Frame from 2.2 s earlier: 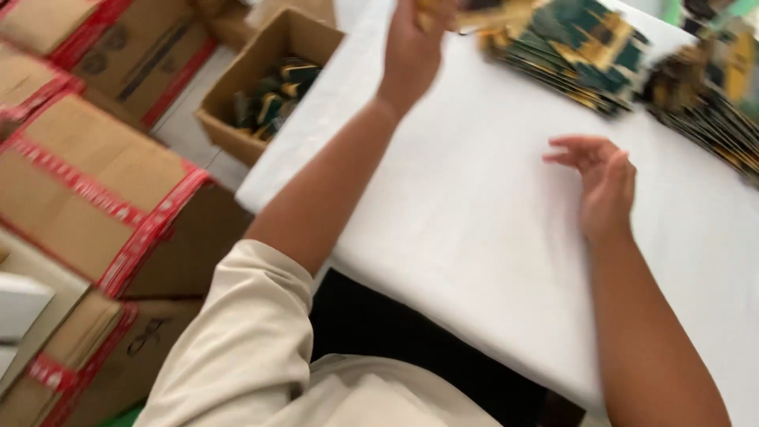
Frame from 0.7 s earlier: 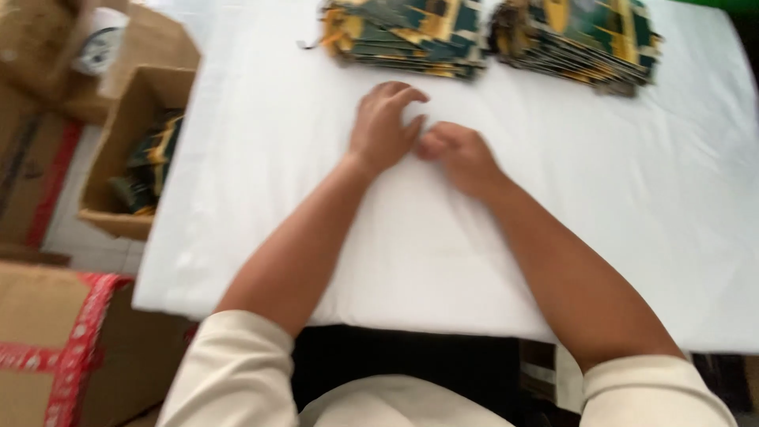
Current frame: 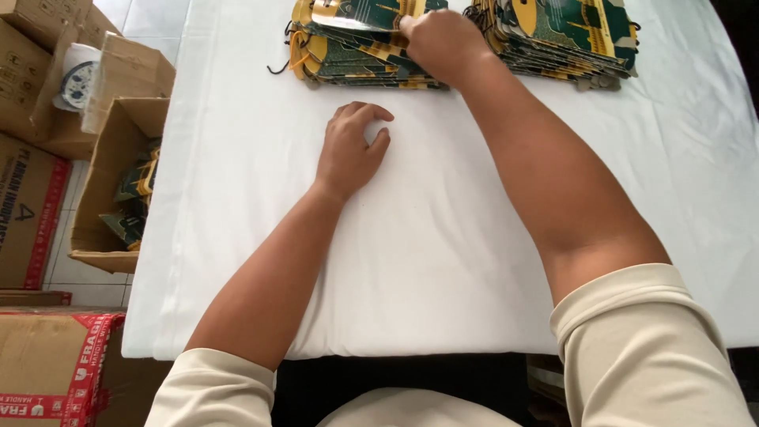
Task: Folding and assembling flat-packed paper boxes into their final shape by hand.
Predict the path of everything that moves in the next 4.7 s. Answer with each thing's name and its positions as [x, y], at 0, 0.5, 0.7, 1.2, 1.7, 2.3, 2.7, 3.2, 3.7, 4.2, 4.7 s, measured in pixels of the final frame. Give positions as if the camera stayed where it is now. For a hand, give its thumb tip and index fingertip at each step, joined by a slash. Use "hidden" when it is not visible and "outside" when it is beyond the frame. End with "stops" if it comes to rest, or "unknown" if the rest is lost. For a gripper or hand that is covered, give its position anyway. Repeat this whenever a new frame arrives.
green and gold paper gift box: [370, 14] [393, 64] [434, 155] [443, 125] [445, 124] [437, 141] [458, 129] [447, 136] [439, 141] [440, 143] [436, 135]
left hand: [379, 132]/[390, 120] [395, 117]/[361, 73] [418, 137]/[408, 105] [402, 128]/[395, 122] [453, 156]/[404, 85] [426, 131]/[437, 98] [469, 185]/[424, 89] [440, 154]/[432, 115] [407, 139]/[409, 114] [399, 141]/[416, 131] [380, 120]/[393, 103]
right hand: [436, 41]/[421, 38] [417, 52]/outside [423, 116]/[441, 64] [463, 127]/[483, 119] [458, 138]/[476, 135] [424, 171]/[457, 131] [463, 135]/[482, 100] [458, 146]/[456, 113] [454, 140]/[458, 125] [455, 148]/[441, 131] [488, 131]/[473, 118]

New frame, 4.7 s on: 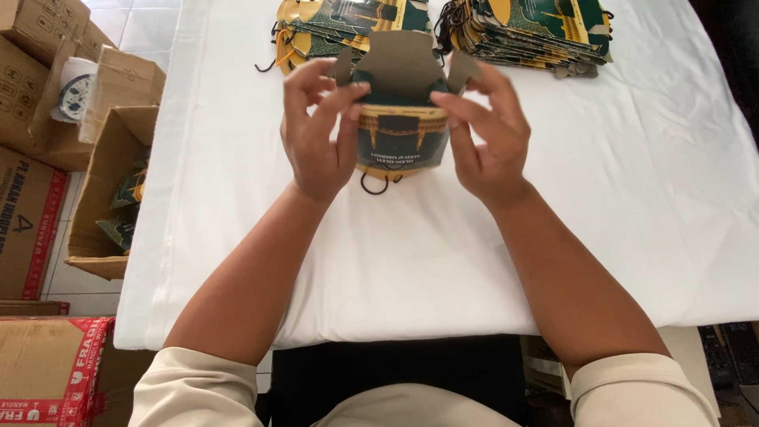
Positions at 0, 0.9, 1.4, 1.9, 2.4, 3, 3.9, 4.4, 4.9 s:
green and gold paper gift box: [401, 113] [403, 112] [404, 110] [405, 110] [405, 109] [434, 101] [406, 99] stops
left hand: [349, 101]/[361, 86] [384, 138]/[396, 107] [383, 139]/[391, 125] [384, 138]/[392, 127] [370, 120]/[332, 45] [414, 138]/[403, 114] [414, 159]/[412, 125] [414, 161]/[397, 141] [409, 156]/[387, 135]
right hand: [453, 110]/[437, 97] [416, 134]/[414, 114] [420, 130]/[423, 116] [412, 131]/[418, 117] [406, 156]/[443, 110] [462, 95]/[451, 68] [423, 143]/[435, 121] [412, 151]/[400, 138] [416, 173]/[391, 128]

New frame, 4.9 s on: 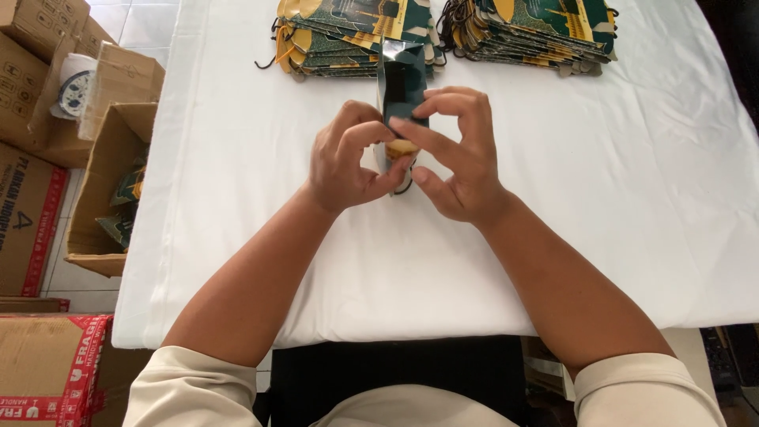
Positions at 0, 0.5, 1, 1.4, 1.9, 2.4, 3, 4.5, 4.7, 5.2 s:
green and gold paper gift box: [403, 97] [406, 90] [418, 117] [421, 119] [422, 119] [422, 119] [407, 110] [405, 93] stops
left hand: [409, 155]/[388, 134] [386, 125]/[353, 99] [397, 141]/[390, 123] [408, 146]/[374, 143] [406, 144]/[377, 138] [406, 143]/[377, 138] [383, 131]/[395, 98] [396, 118]/[391, 88] [389, 120]/[380, 96] [384, 124]/[376, 94]
right hand: [417, 173]/[391, 127] [479, 108]/[484, 60] [411, 132]/[419, 124] [430, 114]/[432, 114] [428, 125]/[433, 130] [428, 126]/[434, 127] [428, 123]/[421, 99] [428, 113]/[434, 88] [435, 111]/[444, 87] [434, 113]/[445, 89]

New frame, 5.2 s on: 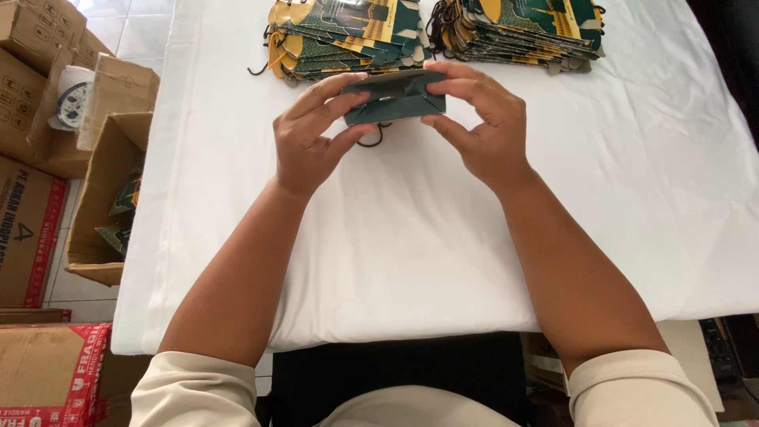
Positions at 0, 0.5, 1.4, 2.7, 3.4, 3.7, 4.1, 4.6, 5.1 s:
green and gold paper gift box: [394, 98] [394, 94] [405, 132] [405, 123] [391, 115] [394, 119] [394, 120] [395, 122] [405, 50]
left hand: [372, 125]/[363, 96] [382, 134]/[354, 88] [413, 177]/[393, 143] [412, 173]/[387, 133] [398, 152]/[364, 101] [394, 163]/[370, 102] [386, 157]/[371, 106] [397, 170]/[373, 105] [374, 105]/[344, 74]
right hand: [421, 113]/[430, 89] [401, 140]/[416, 94] [425, 124]/[428, 113] [401, 144]/[430, 82] [402, 139]/[424, 67] [405, 147]/[413, 93] [409, 144]/[416, 106] [411, 143]/[418, 106] [431, 84]/[502, 31]

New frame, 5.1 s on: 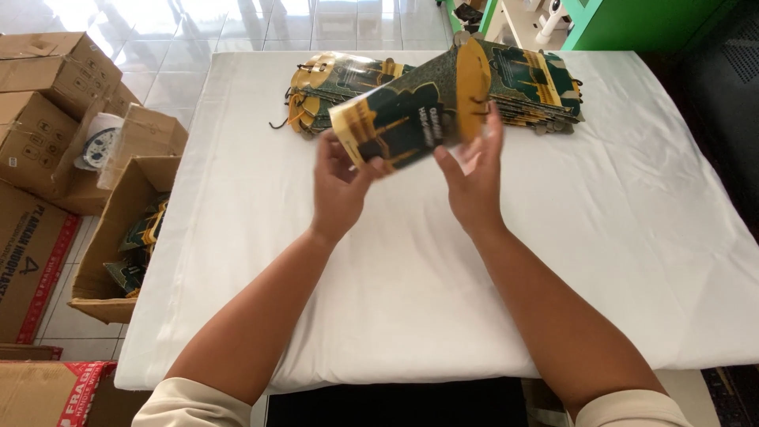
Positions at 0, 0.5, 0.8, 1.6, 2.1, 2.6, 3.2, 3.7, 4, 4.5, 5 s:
green and gold paper gift box: [410, 115] [392, 167] stops
left hand: [383, 159]/[358, 133] [405, 184]/[358, 120] [409, 196]/[370, 126] [403, 193]/[373, 136] [408, 196]/[375, 141] [411, 194]/[379, 139] [392, 174]/[388, 145] [384, 166]/[379, 147] [382, 164]/[373, 149] [384, 167]/[378, 157] [385, 166]/[372, 157]
right hand: [432, 143]/[492, 102] [400, 196]/[424, 134] [424, 198]/[443, 113] [449, 165]/[442, 160] [510, 160]/[500, 155] [435, 177]/[439, 149] [417, 172]/[412, 138] [422, 166]/[417, 139] [425, 164]/[418, 140] [418, 171]/[420, 145] [420, 170]/[428, 143]

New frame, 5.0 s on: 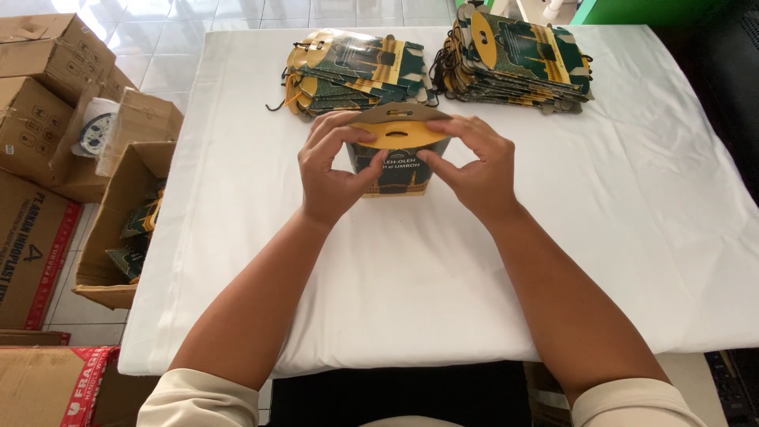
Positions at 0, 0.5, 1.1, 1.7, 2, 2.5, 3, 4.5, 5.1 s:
green and gold paper gift box: [397, 151] [392, 144] [402, 152] [410, 162] [413, 162] [414, 162] [403, 168] [45, 196] hidden
left hand: [385, 148]/[370, 138] [368, 132]/[342, 125] [417, 183]/[391, 120] [388, 167]/[390, 155] [384, 156]/[378, 145] [372, 154]/[378, 146] [377, 147]/[378, 140] [30, 206]/[12, 224] [304, 137]/[301, 122]
right hand: [421, 151]/[429, 123] [421, 158]/[435, 114] [403, 196]/[400, 131] [438, 143]/[425, 137] [434, 139]/[433, 120] [462, 145]/[435, 142] [424, 144]/[413, 145] [385, 189]/[380, 176] [392, 177]/[385, 180]

